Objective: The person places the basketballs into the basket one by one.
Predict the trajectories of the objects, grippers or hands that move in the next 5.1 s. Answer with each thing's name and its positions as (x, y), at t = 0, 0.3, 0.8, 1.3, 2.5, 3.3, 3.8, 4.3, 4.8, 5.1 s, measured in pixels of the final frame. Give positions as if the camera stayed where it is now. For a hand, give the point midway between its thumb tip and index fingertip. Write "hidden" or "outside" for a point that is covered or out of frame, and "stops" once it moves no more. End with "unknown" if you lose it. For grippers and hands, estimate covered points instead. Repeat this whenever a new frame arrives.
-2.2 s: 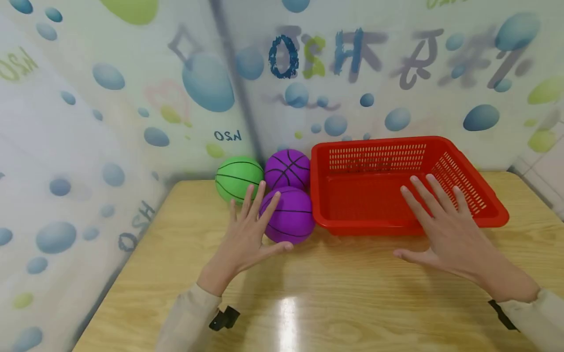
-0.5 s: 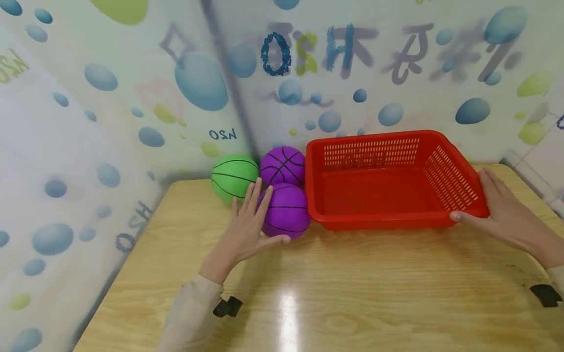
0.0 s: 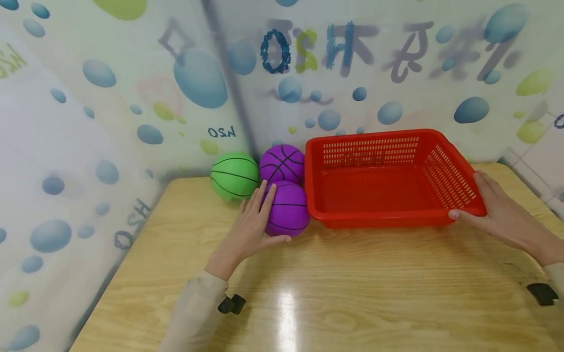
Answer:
purple basketball: (285, 209) (284, 209) (278, 208) (291, 175) (355, 191) (352, 188) stops
purple basketball: (282, 166) (282, 166) (282, 166) (282, 166) (282, 166) (282, 166) (282, 166) (283, 167) (279, 156) (288, 133)
left hand: (277, 212) (277, 212) (266, 208) (280, 171) (359, 180) (342, 165) (292, 160) (287, 169) (278, 153) (285, 133)

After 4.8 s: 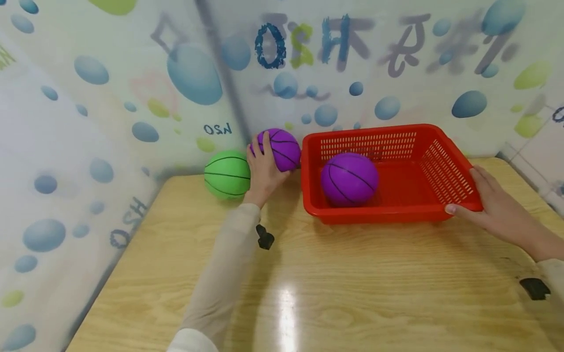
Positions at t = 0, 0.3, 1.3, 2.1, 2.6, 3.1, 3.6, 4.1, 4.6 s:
purple basketball: (276, 153) (284, 129) (409, 158) (402, 177) (398, 180) (399, 183) (393, 184) stops
left hand: (275, 150) (281, 129) (401, 155) (405, 174) (406, 177) (407, 177) (370, 164) (265, 149) (233, 160)
right hand: (455, 186) (455, 186) (440, 185) stops

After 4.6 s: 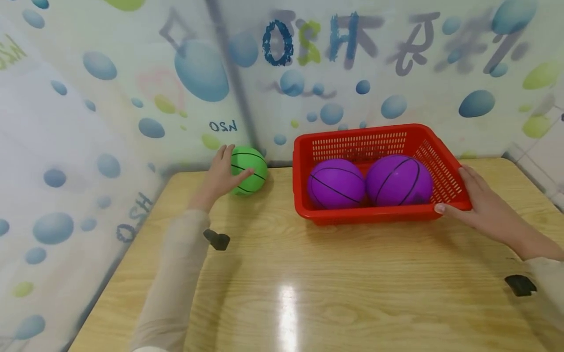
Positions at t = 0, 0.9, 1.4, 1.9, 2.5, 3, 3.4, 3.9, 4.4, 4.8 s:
green basketball: (244, 170) (241, 170) (239, 170) (241, 151) (282, 124) (321, 120) (344, 120) (355, 122) (359, 127) (364, 133)
left hand: (239, 157) (239, 169) (235, 167) (234, 149) (273, 121) (312, 115) (336, 116) (349, 116) (355, 120) (360, 124)

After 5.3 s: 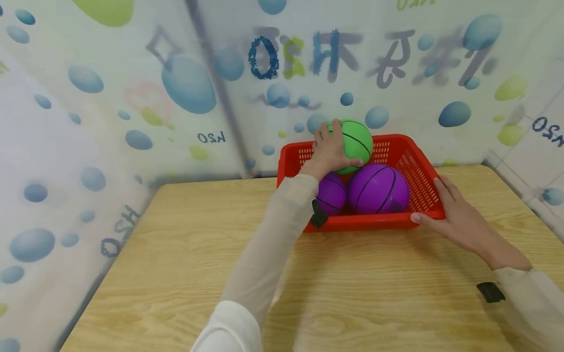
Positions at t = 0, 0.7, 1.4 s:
left hand: (347, 140) (346, 140) (303, 149)

